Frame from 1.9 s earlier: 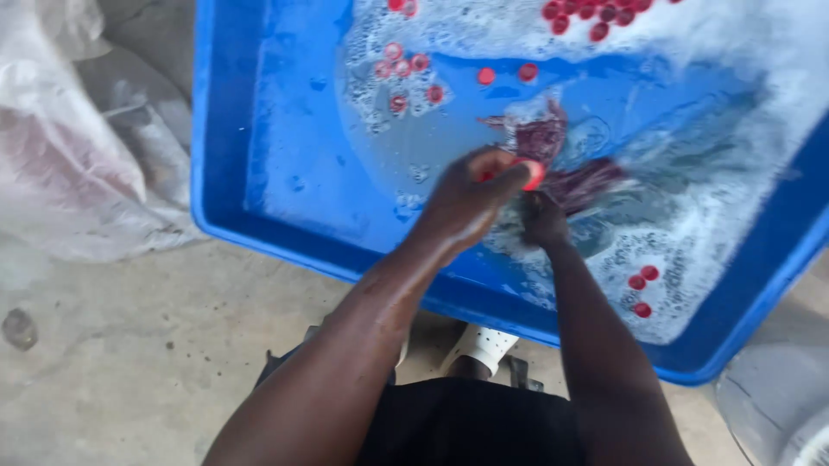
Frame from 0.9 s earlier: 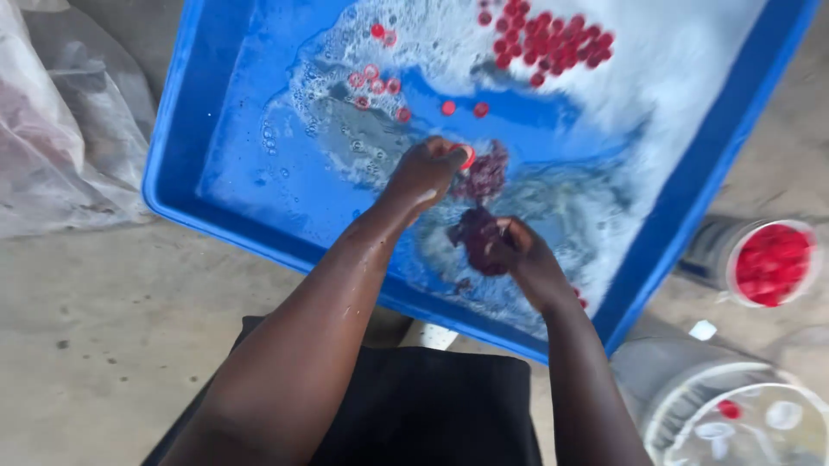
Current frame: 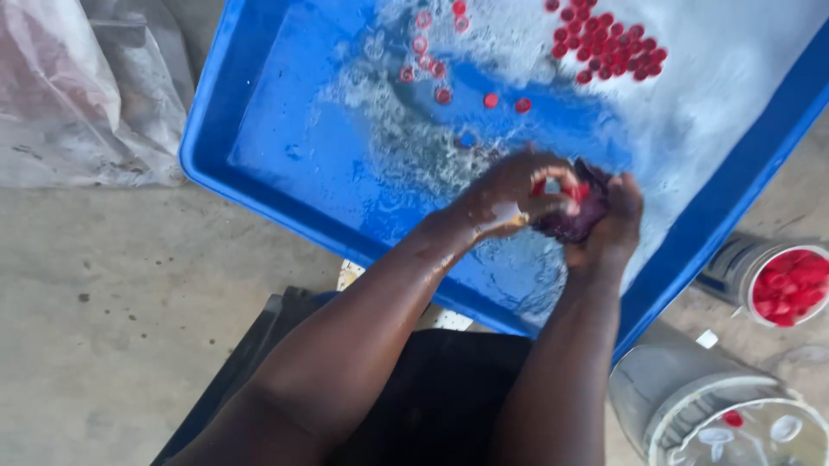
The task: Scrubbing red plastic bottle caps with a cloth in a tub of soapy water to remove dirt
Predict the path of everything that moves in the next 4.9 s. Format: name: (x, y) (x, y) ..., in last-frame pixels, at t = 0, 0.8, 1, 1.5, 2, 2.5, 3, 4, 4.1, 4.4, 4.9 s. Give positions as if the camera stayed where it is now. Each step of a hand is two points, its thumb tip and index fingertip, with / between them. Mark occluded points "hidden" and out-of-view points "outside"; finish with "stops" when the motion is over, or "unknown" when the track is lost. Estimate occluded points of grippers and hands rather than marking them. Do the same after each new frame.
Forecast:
dark purple cloth: (579, 210) (599, 205) (579, 186) (577, 183) (591, 184) (601, 180) (559, 181) (556, 177) (559, 180) (576, 182) (572, 184)
handful of red bottle caps: (567, 192) (577, 184) (557, 156) (564, 151) (559, 156) (532, 141) (552, 132) (538, 133) (539, 133) (540, 135) (549, 145)
left hand: (580, 201)/(576, 195) (593, 195)/(595, 175) (578, 165)/(583, 149) (563, 146)/(583, 121) (582, 168)/(579, 137) (533, 112)/(561, 122) (547, 125)/(568, 108) (526, 100)/(559, 124) (523, 101)/(555, 121) (507, 107)/(534, 117) (546, 125)/(563, 134)
right hand: (622, 186)/(614, 183) (646, 160)/(623, 185) (613, 146)/(610, 139) (577, 154)/(594, 142) (603, 154)/(612, 161) (587, 159)/(605, 157) (541, 163)/(550, 147) (521, 169)/(559, 141) (522, 169)/(562, 151) (557, 158)/(606, 156) (550, 173)/(575, 164)

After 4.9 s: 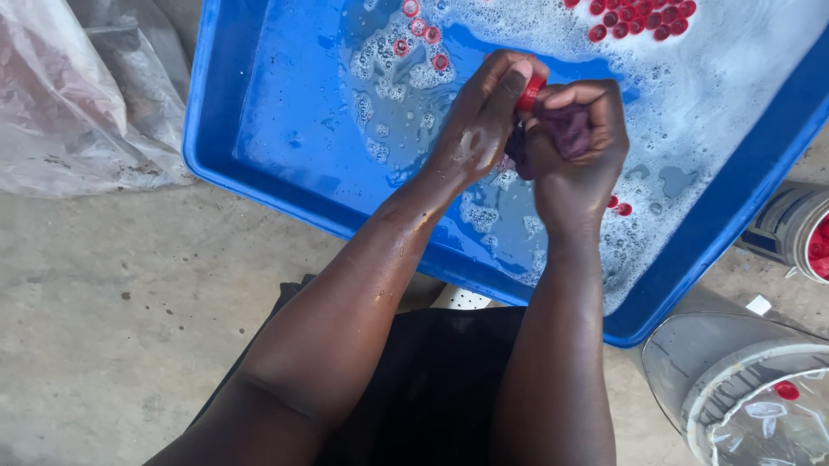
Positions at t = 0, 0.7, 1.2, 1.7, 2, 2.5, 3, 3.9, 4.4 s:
dark purple cloth: (554, 135) (566, 131) (581, 122) (567, 128) (562, 132) (573, 137) (575, 140) (559, 137) (566, 136)
handful of red bottle caps: (528, 93) (538, 69) (536, 73) (529, 74) (532, 80) (537, 107) (532, 99) (526, 93) (535, 99)
left hand: (521, 70)/(546, 79) (526, 69)/(559, 32) (528, 62)/(539, 64) (526, 52)/(524, 75) (532, 60)/(526, 77) (544, 83)/(558, 86) (530, 72)/(549, 80) (519, 67)/(525, 109) (529, 66)/(576, 65)
right hand: (532, 126)/(553, 109) (603, 107)/(630, 99) (656, 94)/(631, 71) (553, 86)/(572, 91) (552, 87)/(567, 84) (563, 93)/(569, 92) (558, 98)/(566, 102) (526, 101)/(534, 103) (542, 99)/(552, 97)

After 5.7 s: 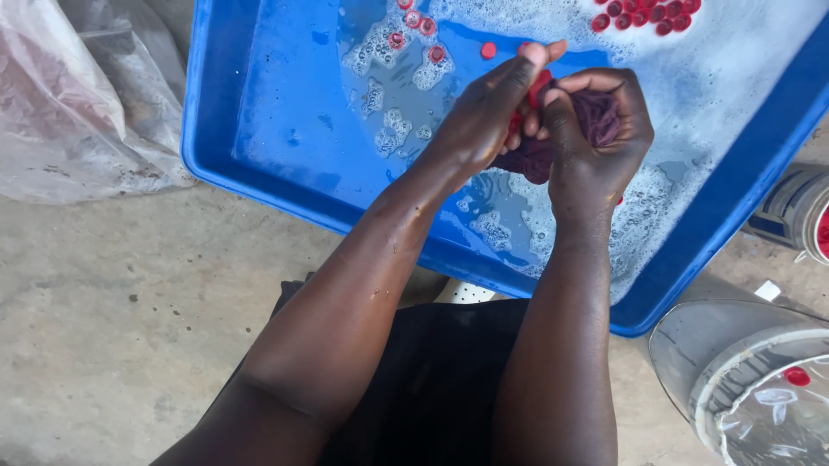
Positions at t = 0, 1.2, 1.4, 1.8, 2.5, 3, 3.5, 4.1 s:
handful of red bottle caps: (535, 93) (523, 97) (515, 92) (526, 95) (532, 92) (534, 90) (521, 88) (523, 89)
left hand: (531, 60)/(566, 44) (522, 60)/(534, 106) (511, 53)/(545, 73) (519, 51)/(559, 77) (539, 58)/(547, 90) (535, 56)/(536, 104) (521, 40)/(526, 105) (520, 48)/(547, 74)
right hand: (548, 87)/(563, 87) (571, 89)/(586, 84) (555, 95)/(564, 82) (540, 94)/(545, 93) (543, 94)/(543, 97) (553, 89)/(556, 86) (564, 88)/(573, 90) (545, 99)/(557, 94)

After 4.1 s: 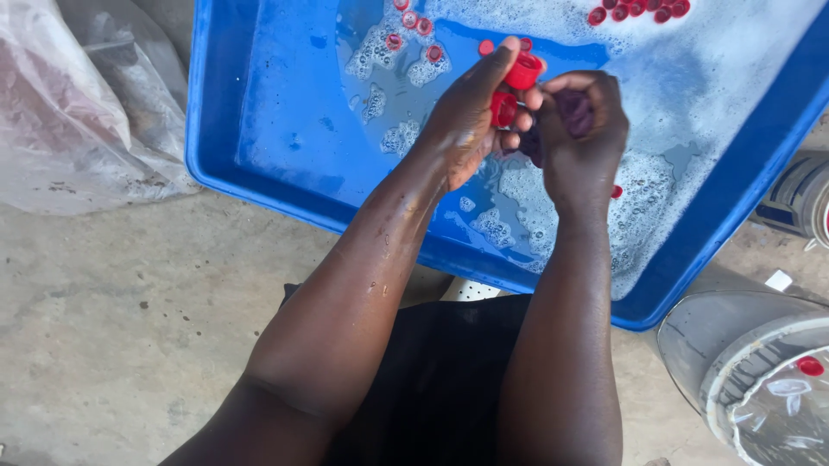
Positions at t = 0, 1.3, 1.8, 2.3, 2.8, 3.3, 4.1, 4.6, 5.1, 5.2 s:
dark purple cloth: (562, 120) (516, 114) (516, 114) (516, 114) (516, 114) (516, 114) (516, 114) (517, 140) (570, 137) (538, 146)
handful of red bottle caps: (516, 84) outside hidden hidden hidden hidden hidden hidden hidden hidden
three red bottle caps: (617, 192) (617, 192) (617, 192) (617, 192) (617, 192) (552, 192) (441, 193) (446, 235) (454, 173) (447, 159)
single red bottle cap: (810, 366) (810, 366) (775, 336) hidden hidden hidden hidden hidden hidden hidden
left hand: (511, 44)/(540, 68) (627, 145)/(611, 111) (607, 183)/(596, 163) (579, 169)/(568, 152) (573, 178)/(569, 163) (553, 173)/(545, 157) (556, 135)/(576, 151) (587, 195)/(579, 212) (608, 114)/(598, 121) (570, 106)/(580, 118)
right hand: (539, 94)/(550, 88) outside (761, 319)/(787, 317) (796, 292)/(776, 271) (758, 244)/(821, 247) (593, 203)/(608, 198) (651, 155)/(627, 123) (575, 142)/(572, 125) (568, 128)/(594, 116) (568, 133)/(560, 128)

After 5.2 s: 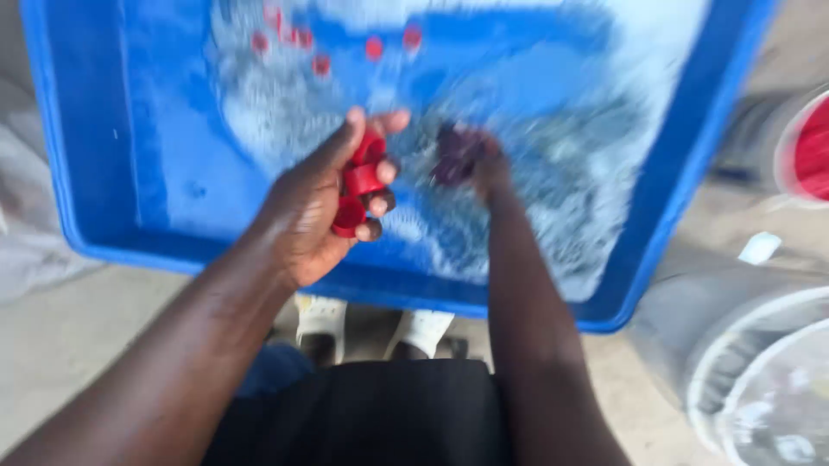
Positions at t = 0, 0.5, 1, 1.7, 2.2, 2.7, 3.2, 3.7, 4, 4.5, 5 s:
dark purple cloth: (459, 153) (268, 201) (24, 211) (244, 77) (261, 67) (294, 125) (161, 159) (421, 125) (392, 120) (374, 104) (365, 148)
purple rag with white tag: hidden hidden outside (229, 197) (286, 174) (240, 155) stops
three red bottle caps: (359, 181) (408, 142) (453, 106) hidden hidden (426, 26) (419, 80) (414, 121) (393, 104) (434, 81) (435, 86)
left hand: (352, 123)/(403, 130) (380, 66)/(412, 78) (336, 69)/(360, 80) (137, 39)/(165, 45) (151, 5)/outside (141, 47)/(216, 21) (219, 55)/(305, 66) (290, 67)/(350, 89) (213, 38)/(304, 66) (253, 79)/(291, 34) (269, 99)/(252, 36)
right hand: (477, 136)/(473, 131) (137, 221)/(107, 127) unknown

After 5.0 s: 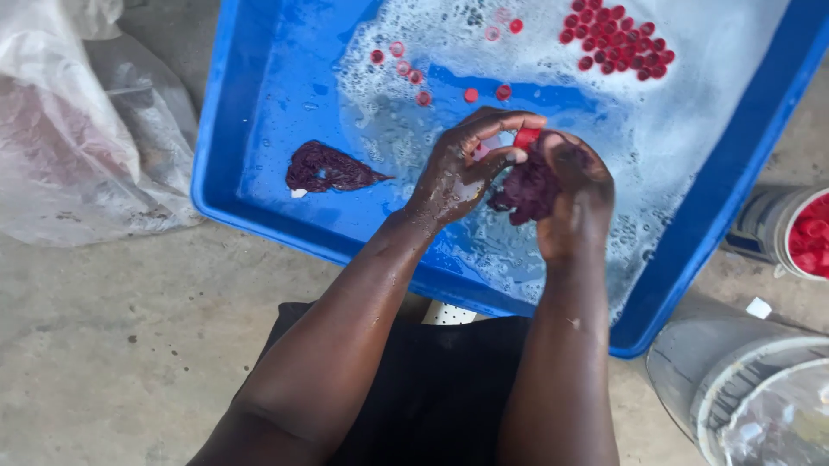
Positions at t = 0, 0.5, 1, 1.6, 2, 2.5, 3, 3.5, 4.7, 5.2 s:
dark purple cloth: (531, 185) (527, 179) (524, 194) (570, 177) (496, 209) (652, 204) (505, 117) (550, 150) (549, 156) (548, 149)
three red bottle caps: (522, 140) (516, 132) (482, 120) (514, 126) (493, 117) (459, 129) (472, 126) (487, 121) (517, 126) (515, 120)
left hand: (530, 152)/(539, 118) (505, 139)/(517, 119) (477, 107)/(482, 133) (505, 107)/(520, 103) (482, 96)/(500, 84) (439, 110)/(458, 96) (511, 109)/(529, 103) (489, 83)/(507, 58) (506, 113)/(512, 119) (519, 124)/(522, 125)
right hand: (552, 145)/(543, 132) (513, 164)/(518, 139) (550, 165)/(559, 134) (557, 140)/(567, 127) (489, 194)/(490, 186) (674, 340)/(670, 218) (483, 134)/(539, 128) (574, 126)/(568, 115) (569, 106)/(571, 103) (542, 119)/(541, 112)

